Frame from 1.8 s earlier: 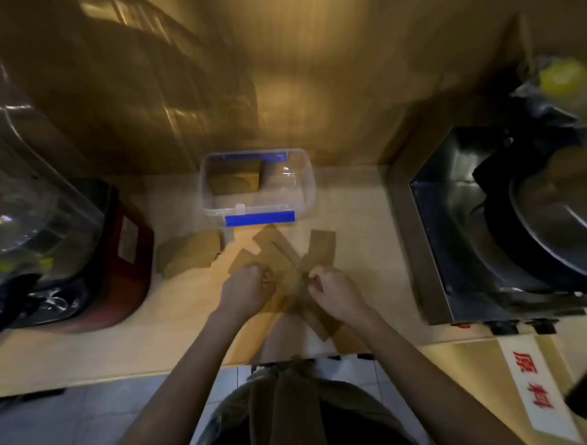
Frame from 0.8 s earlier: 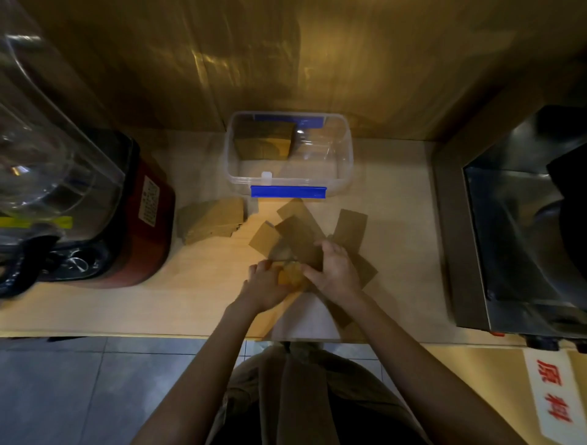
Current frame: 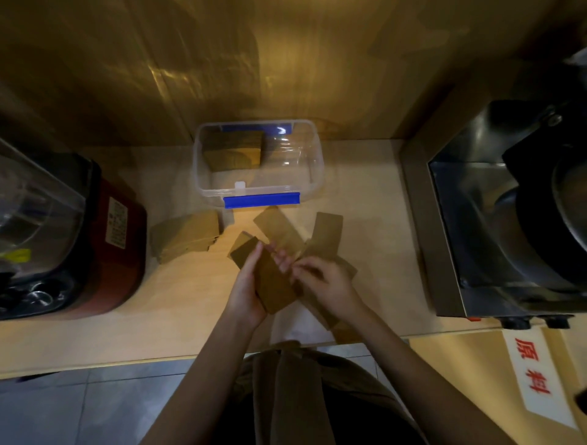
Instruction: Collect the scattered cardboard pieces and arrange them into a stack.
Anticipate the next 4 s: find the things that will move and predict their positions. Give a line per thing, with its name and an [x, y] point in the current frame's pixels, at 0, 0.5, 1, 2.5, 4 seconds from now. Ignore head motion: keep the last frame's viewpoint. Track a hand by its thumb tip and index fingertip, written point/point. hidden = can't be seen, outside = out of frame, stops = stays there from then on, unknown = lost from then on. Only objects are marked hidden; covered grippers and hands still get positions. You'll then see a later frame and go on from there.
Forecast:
stack of brown cardboard pieces: [266, 275] [246, 284] [238, 280] [240, 277] [226, 320]
brown cardboard piece: [326, 236] [325, 232] [296, 228] [246, 258] hidden
left hand: [263, 244]/[281, 243] [245, 253]/[261, 251] [234, 249]/[252, 247] [223, 254]/[254, 245] [221, 288]/[234, 286]
right hand: [292, 272]/[288, 271] [304, 245]/[338, 235] [291, 251]/[311, 228] [253, 296]/[257, 255] [287, 293]/[282, 271]

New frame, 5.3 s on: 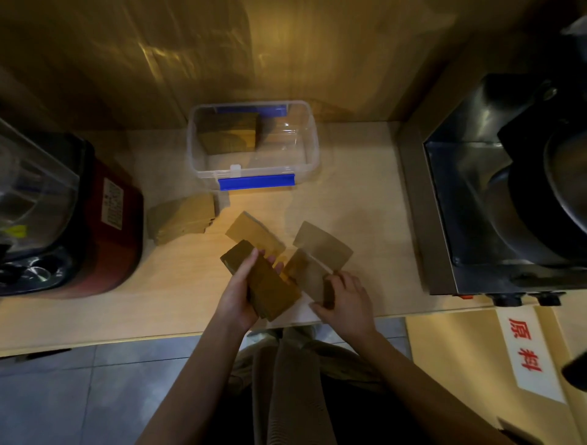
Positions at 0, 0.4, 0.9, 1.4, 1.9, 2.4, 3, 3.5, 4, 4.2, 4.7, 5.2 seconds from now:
stack of brown cardboard pieces: [261, 281] [262, 278] [260, 276] [258, 275] [249, 270] [221, 264] [207, 278] [219, 272] [231, 260] [242, 255] [278, 260] [278, 254]
brown cardboard piece: [323, 245] [323, 245] [318, 243] [320, 243] [264, 232] hidden hidden hidden hidden hidden hidden hidden
brown cardboard piece: [254, 235] [254, 235] [254, 235] [254, 235] [254, 235] [254, 235] [250, 235] [221, 246] hidden hidden hidden hidden
left hand: [260, 253]/[271, 250] [260, 251]/[272, 249] [257, 248]/[269, 248] [256, 247]/[268, 247] [233, 240]/[261, 238] [214, 240]/[234, 239] [204, 253]/[216, 250] [203, 249]/[237, 243] [234, 244]/[243, 238] [246, 244]/[254, 230] [261, 272]/[257, 253] [263, 266]/[254, 242]
right hand: [312, 302]/[325, 278] [313, 303]/[321, 278] [324, 269]/[334, 243] [324, 264]/[334, 244] [268, 262]/[278, 239] [226, 284]/[234, 260] [258, 260]/[260, 233] [230, 275]/[232, 248] [262, 261]/[262, 258] [260, 266]/[251, 262] [296, 267]/[289, 253] [295, 256]/[301, 237]

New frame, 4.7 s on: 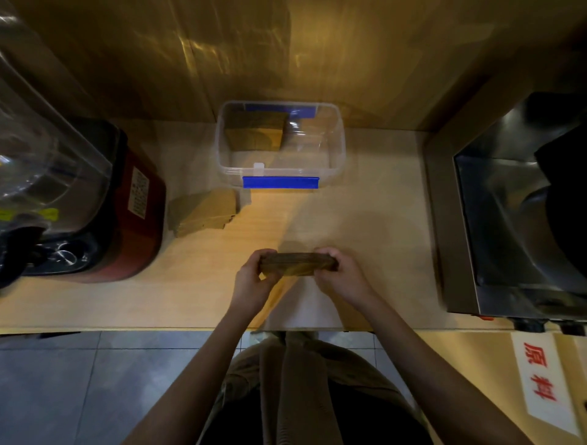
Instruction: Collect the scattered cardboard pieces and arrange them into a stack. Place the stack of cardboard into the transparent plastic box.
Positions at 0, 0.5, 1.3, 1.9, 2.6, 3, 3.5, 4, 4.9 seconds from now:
stack of brown cardboard pieces: [297, 263] [297, 257] [288, 253] [228, 219] [200, 208] [201, 209] [212, 214] [259, 223] [298, 253]
left hand: [280, 274]/[277, 254] [281, 268]/[273, 243] [266, 265]/[252, 241] [204, 225]/[201, 225] [174, 210]/[173, 214] [182, 213]/[168, 216] [196, 215]/[178, 208] [244, 234]/[229, 211] [289, 271]/[271, 237]
right hand: [315, 272]/[309, 257] [314, 260]/[320, 242] [316, 255]/[313, 241] [252, 207]/[250, 205] [220, 195]/[223, 199] [218, 195]/[228, 195] [227, 208]/[233, 208] [273, 230]/[276, 216] [312, 273]/[327, 238]

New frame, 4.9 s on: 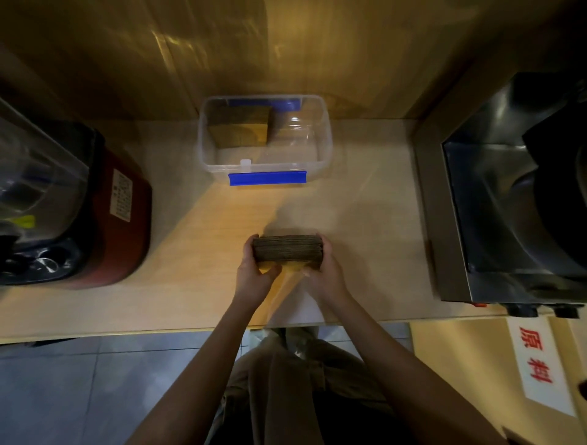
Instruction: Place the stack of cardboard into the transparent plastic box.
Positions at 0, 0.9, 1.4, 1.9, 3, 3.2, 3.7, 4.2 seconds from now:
stack of brown cardboard pieces: [288, 249] [284, 247] [281, 242] [280, 239] [245, 134] [244, 141] stops
left hand: [279, 267]/[259, 234] [269, 267]/[251, 233] [265, 258]/[244, 225] [263, 254]/[250, 227] [223, 146]/[210, 116] [223, 148]/[212, 124] [220, 147]/[210, 121] [223, 152]/[207, 119]
right hand: [303, 268]/[317, 233] [302, 262]/[317, 226] [299, 256]/[314, 221] [298, 253]/[302, 224] [260, 149]/[265, 127] [256, 151]/[260, 133] [257, 147]/[260, 138] [266, 118]/[260, 130]

